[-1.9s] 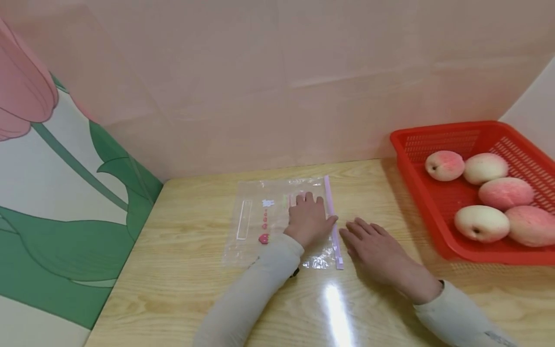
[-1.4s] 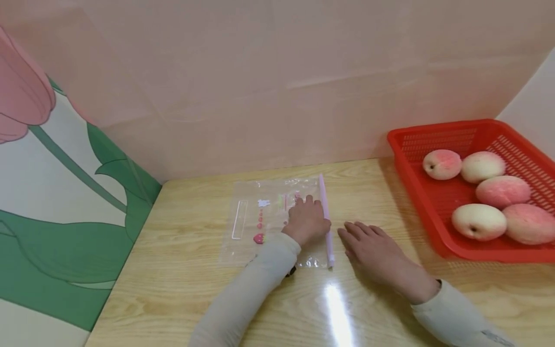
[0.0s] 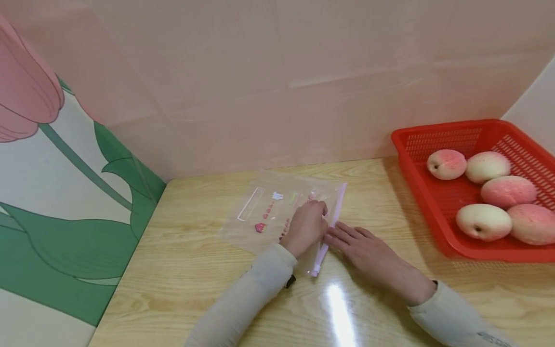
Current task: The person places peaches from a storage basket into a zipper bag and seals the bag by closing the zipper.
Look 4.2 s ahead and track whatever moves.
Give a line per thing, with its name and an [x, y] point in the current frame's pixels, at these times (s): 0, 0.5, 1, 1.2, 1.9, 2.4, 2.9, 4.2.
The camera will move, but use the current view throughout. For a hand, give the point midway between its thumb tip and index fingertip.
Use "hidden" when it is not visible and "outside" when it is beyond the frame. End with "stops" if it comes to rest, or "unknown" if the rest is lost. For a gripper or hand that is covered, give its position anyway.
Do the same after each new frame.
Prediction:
clear zipper bag with pink seal: [283, 222] [287, 214] [287, 212] [287, 213] [291, 217] [289, 216] [286, 214] hidden
left hand: [334, 218] [327, 200] [307, 190] [312, 196] [322, 201] [321, 199] [316, 194] unknown
right hand: [344, 246] [345, 248] [346, 247] [345, 247] [344, 248] [343, 247] [358, 243] unknown

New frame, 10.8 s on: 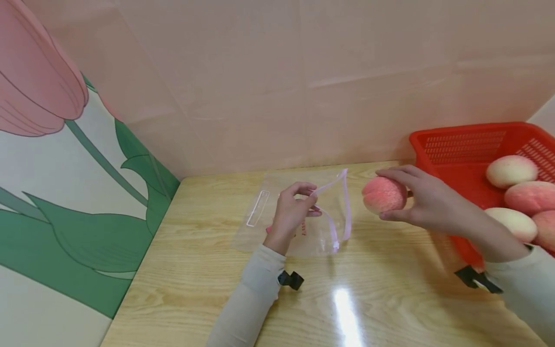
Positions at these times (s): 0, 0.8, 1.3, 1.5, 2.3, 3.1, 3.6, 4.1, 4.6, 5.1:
small pink and cream peach: hidden [366, 206] [353, 214] [349, 216] [345, 221] [337, 226] [334, 226] [325, 231] stops

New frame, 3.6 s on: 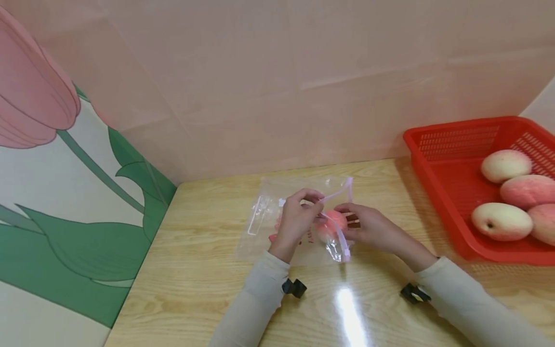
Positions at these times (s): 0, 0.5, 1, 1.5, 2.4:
small pink and cream peach: [330, 227] [322, 232] stops

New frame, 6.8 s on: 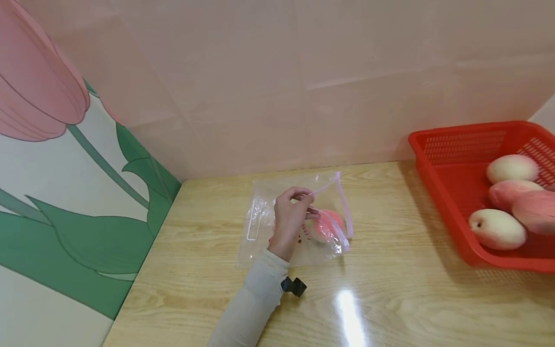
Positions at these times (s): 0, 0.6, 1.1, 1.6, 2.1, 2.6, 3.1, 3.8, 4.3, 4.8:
large pink peach: hidden hidden hidden [513, 194] [495, 195] [453, 193] [407, 201] [372, 212] [358, 218] [350, 221]

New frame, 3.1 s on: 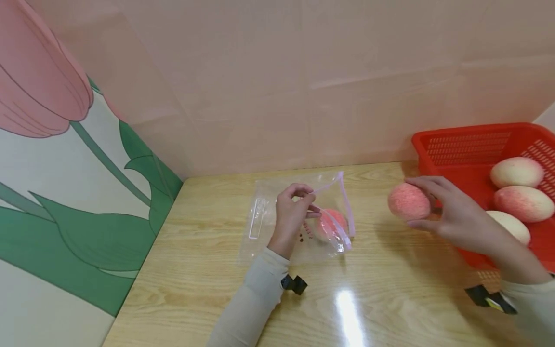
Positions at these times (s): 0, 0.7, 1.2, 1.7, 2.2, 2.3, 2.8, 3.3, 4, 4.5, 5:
large pink peach: [410, 202] [375, 213] [360, 219] [353, 222] [350, 224] [350, 223] [344, 224] [334, 227] [328, 229] [324, 231] [319, 232]
right hand: [417, 205] [382, 215] [368, 218] [361, 222] [362, 223] [361, 222] [353, 224] [346, 225] [346, 227] stops

